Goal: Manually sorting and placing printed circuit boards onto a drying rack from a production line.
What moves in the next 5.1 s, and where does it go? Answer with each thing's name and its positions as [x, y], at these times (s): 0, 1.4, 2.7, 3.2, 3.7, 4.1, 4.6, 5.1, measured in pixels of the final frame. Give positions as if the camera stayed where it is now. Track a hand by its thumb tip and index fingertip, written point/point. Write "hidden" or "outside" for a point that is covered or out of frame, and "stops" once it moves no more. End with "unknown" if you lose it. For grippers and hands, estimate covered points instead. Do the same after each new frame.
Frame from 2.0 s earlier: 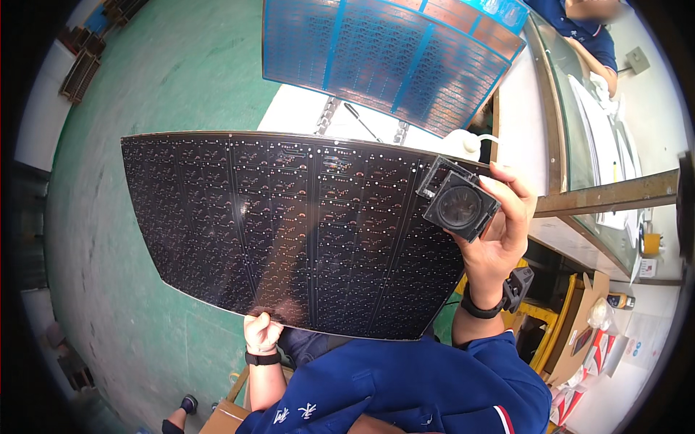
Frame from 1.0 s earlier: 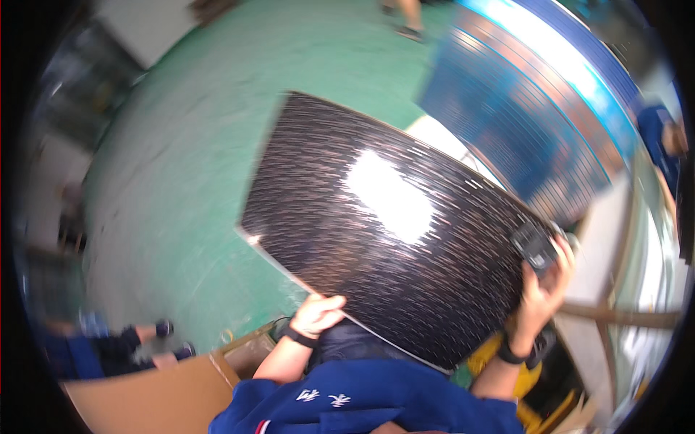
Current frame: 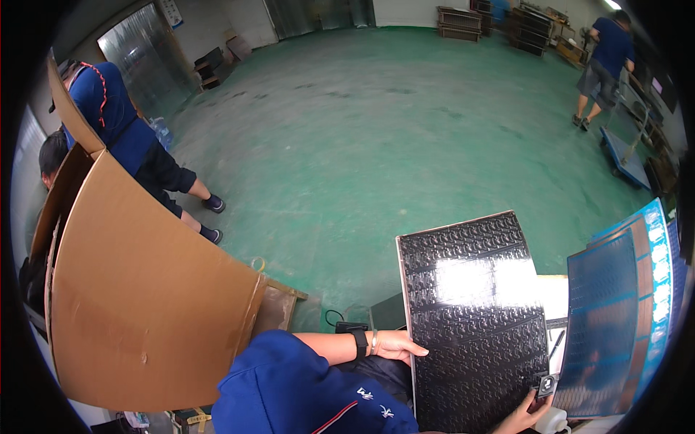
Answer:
black circuit board: [476, 323] [475, 311] [475, 339] [460, 342] [460, 344] [466, 327] [483, 317] [530, 306]
black square magnifier: [546, 387] hidden [536, 400] outside [520, 426] [510, 419] hidden hidden
black circuit board: [388, 312] [388, 312] [388, 312] [388, 312] [388, 312] [388, 312] [388, 312] [412, 302]
left hand: [424, 351]/[433, 346] [432, 350]/[441, 341] [412, 348]/[421, 338] [415, 347]/[422, 334] [415, 341]/[423, 333] [419, 331]/[428, 329] [439, 330]/[448, 324] [405, 326]/[415, 311]
right hand: [535, 389]/[553, 388] [531, 389]/[547, 393] [525, 404]/[540, 405] outside [500, 426]/[514, 427] [504, 418]/[518, 421] [525, 409]/[527, 396] [535, 400]/[538, 390]

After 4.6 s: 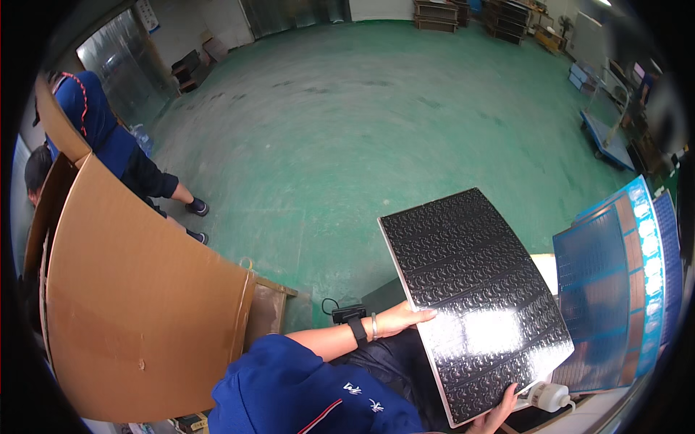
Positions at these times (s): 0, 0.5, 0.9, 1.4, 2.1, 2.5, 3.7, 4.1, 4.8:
black circuit board: [476, 298] [522, 284] [532, 284] [381, 266] [305, 279] [298, 291] [296, 277] [296, 277] hidden
black circuit board: [383, 297] [404, 288] [373, 277] [312, 291] [275, 285] hidden hidden hidden hidden
left hand: [434, 312]/[441, 306] [399, 312]/[408, 297] [359, 285]/[361, 279] [301, 303]/[300, 296] [278, 309]/[276, 302] [270, 320]/[264, 313] [381, 276]/[379, 265] [352, 274]/[358, 272] [339, 176]/[341, 179]
right hand: [527, 386]/[527, 373] [536, 375]/[538, 366] [535, 356]/[538, 345] [391, 267]/[399, 272] [289, 301]/[298, 283] [316, 305]/[309, 295] [430, 288]/[423, 283] [471, 278]/[470, 280] [473, 152]/[470, 158]

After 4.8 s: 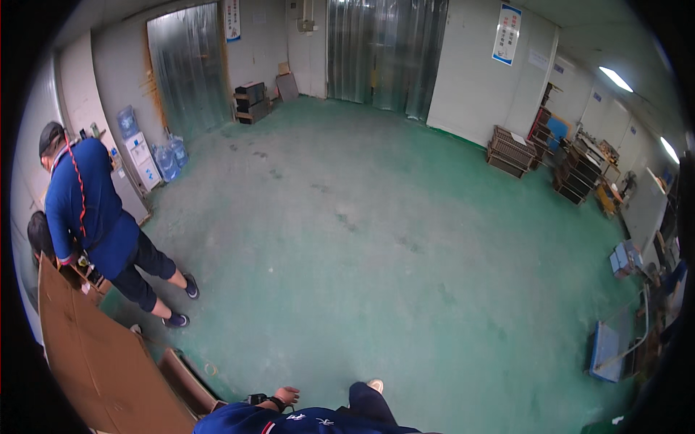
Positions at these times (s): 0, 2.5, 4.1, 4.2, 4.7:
clear plastic strip curtain: [383, 56] [383, 56] [401, 45] [399, 46] [355, 64]
left hand: [298, 392]/[301, 390] [356, 148]/[355, 149] [396, 62]/[397, 62] [394, 62]/[392, 61] [385, 87]/[384, 88]
right hand: [426, 412]/[423, 413] [424, 141]/[422, 142] [410, 66]/[412, 63] [423, 66]/[427, 64] [440, 61]/[443, 60]

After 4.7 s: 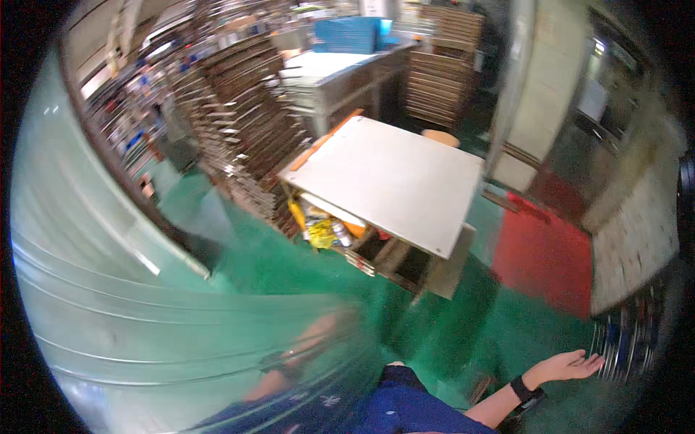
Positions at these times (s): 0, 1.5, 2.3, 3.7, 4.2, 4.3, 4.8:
clear plastic strip curtain: [163, 325] [139, 225] stops
left hand: [309, 344]/[312, 333] [273, 299]/[275, 296] [159, 192]/[160, 189] [171, 76]/[174, 83] stops
right hand: [586, 351]/[602, 356] [479, 142]/[479, 132] [304, 47]/[307, 36] [245, 41]/[250, 46] stops

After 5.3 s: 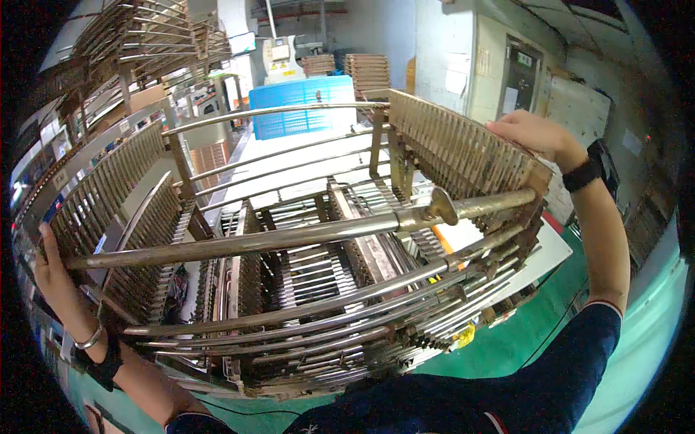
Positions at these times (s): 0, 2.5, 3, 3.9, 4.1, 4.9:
slotted metal drying rack: [293, 184] hidden [525, 214] [577, 253] [553, 251] [488, 243]

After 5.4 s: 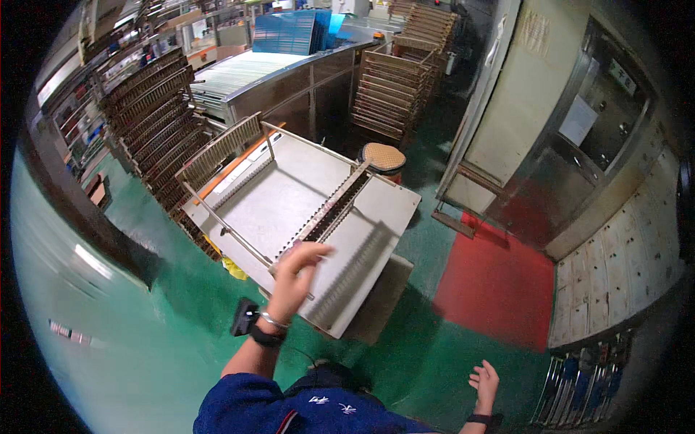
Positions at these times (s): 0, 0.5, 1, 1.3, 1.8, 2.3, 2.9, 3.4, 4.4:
left hand: [314, 266]/[328, 252] [469, 302]/[473, 303] [475, 231]/[475, 231] [473, 206]/[473, 207] [464, 173]/[463, 172] [417, 147]/[416, 146] [369, 152]/[366, 152] [311, 105]/[310, 105] [297, 103]/[298, 104]
right hand: [481, 367]/[483, 360] [504, 322]/[501, 317] [494, 283]/[490, 283] [490, 242]/[486, 243] [480, 193]/[477, 195] [420, 148]/[415, 148] [344, 83]/[338, 81] [311, 39]/[313, 36] [304, 41]/[304, 41]

